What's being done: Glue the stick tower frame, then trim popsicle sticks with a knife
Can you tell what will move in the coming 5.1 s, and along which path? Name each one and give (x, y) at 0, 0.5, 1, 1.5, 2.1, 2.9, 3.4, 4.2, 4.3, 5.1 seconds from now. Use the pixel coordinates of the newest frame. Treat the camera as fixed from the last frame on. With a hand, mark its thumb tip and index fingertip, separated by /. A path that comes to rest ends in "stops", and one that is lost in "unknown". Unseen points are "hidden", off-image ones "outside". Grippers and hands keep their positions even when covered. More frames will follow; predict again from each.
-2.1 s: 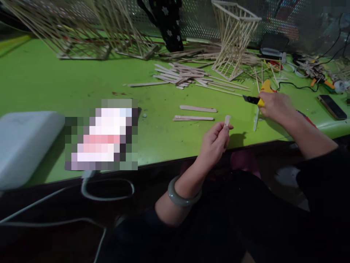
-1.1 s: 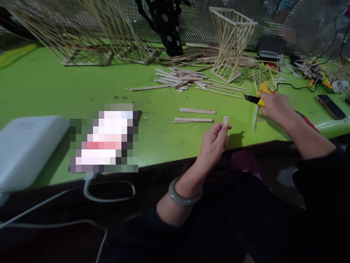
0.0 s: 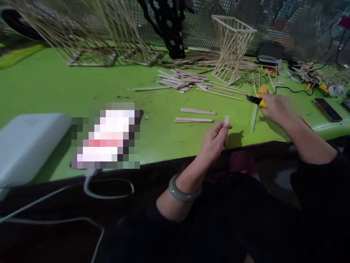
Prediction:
yellow and black utility knife: (262, 103) (244, 117) (243, 115) (259, 102) (273, 117) (281, 118) stops
wooden popsicle stick: (226, 125) (226, 125) (230, 125) (229, 125) (226, 136) (237, 134) (237, 123) (225, 137) (221, 134) (215, 120)
left hand: (228, 124)/(231, 127) (229, 124)/(230, 129) (234, 126)/(235, 132) (234, 125)/(233, 131) (227, 120)/(221, 118) (226, 135)/(220, 147) (230, 132)/(227, 138) (211, 141)/(211, 144) (205, 139)/(204, 145) (198, 131)/(200, 133)
right hand: (260, 105)/(257, 100) (248, 117)/(243, 115) (232, 123)/(235, 122) (250, 105)/(254, 106) (263, 118)/(266, 110) (248, 128)/(245, 132) (250, 126)/(245, 128) (240, 132)/(241, 133) (238, 129)/(240, 131) (234, 114)/(232, 115)

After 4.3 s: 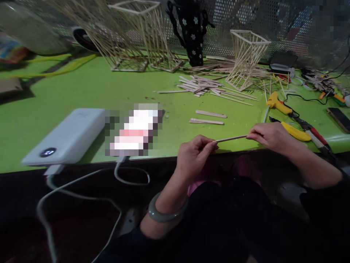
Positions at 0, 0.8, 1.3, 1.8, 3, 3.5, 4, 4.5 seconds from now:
wooden popsicle stick: (231, 139) (226, 126) (215, 115) (210, 115) (208, 112) stops
left hand: (216, 142)/(215, 147) (210, 134)/(211, 136) (216, 138)/(213, 145) (218, 145)/(216, 151) (221, 143)/(216, 149) (221, 141)/(217, 146) stops
right hand: (246, 136)/(248, 138) (244, 121)/(242, 122) (226, 116)/(231, 118) (216, 116)/(218, 117) (212, 122)/(215, 123) (214, 117)/(212, 116) (211, 122)/(210, 121) (215, 112)/(216, 114)

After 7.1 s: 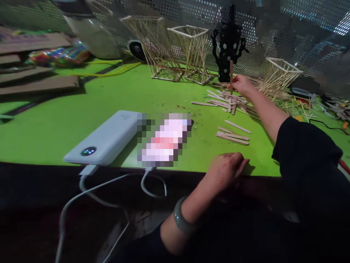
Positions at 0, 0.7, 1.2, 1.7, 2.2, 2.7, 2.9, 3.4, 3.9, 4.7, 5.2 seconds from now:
yellow and black utility knife: (313, 154) (313, 154) (313, 154) (313, 154) (295, 157) (277, 149) (278, 148) (281, 155) (300, 138) (278, 147) (279, 151)
wooden popsicle stick: hidden (251, 140) (268, 152) (269, 174) (266, 153) stops
left hand: (248, 160)/(240, 166) (260, 139)/(253, 135) (259, 155)/(252, 154) (278, 177)/(276, 178) (269, 152)/(272, 153) (266, 149)/(266, 156) (266, 149)/(268, 155) (268, 150)/(267, 155) stops

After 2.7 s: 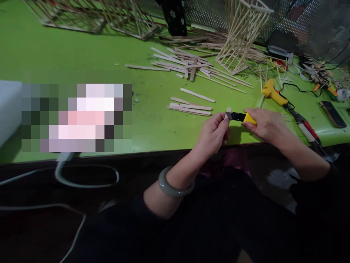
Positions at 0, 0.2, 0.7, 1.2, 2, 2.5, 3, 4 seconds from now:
yellow and black utility knife: (248, 118) (249, 117) (250, 123) (271, 104) (249, 116) (248, 120) (266, 106) (248, 117)
right hand: (242, 123)/(244, 112) (241, 121)/(245, 111) (246, 126)/(247, 115) (260, 107)/(260, 100) (242, 119)/(246, 110) (241, 126)/(244, 114) (256, 113)/(257, 104) (241, 122)/(243, 110)

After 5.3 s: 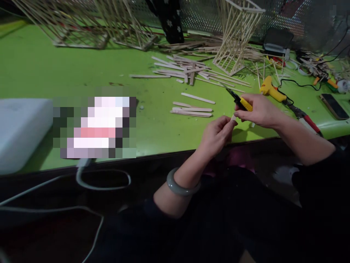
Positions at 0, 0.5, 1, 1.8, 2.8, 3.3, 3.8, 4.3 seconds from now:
yellow and black utility knife: (244, 104) (252, 108) (297, 107) hidden (249, 113) (257, 109) (261, 105) (252, 112)
wooden popsicle stick: (231, 122) (239, 124) (260, 120) (225, 116) (229, 113) (231, 113) (229, 113) (231, 115)
left hand: (236, 120)/(234, 129) (238, 126)/(237, 135) (238, 127)/(237, 134) (227, 111)/(230, 110) (233, 118)/(236, 122) (235, 118)/(237, 121) (232, 113)/(235, 118) (234, 116)/(234, 122)
right hand: (233, 114)/(236, 113) (239, 120)/(244, 119) (275, 114)/(283, 115) unknown

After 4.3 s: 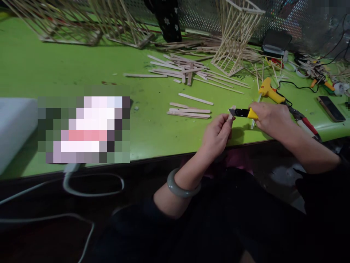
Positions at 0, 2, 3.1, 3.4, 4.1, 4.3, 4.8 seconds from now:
yellow and black utility knife: (251, 114) hidden (247, 133) (249, 118) (249, 111) (254, 103) (249, 113)
left hand: (234, 118)/(234, 124) (236, 123)/(238, 127) (225, 113)/(227, 118) (227, 114)/(226, 122) (231, 117)/(234, 122) stops

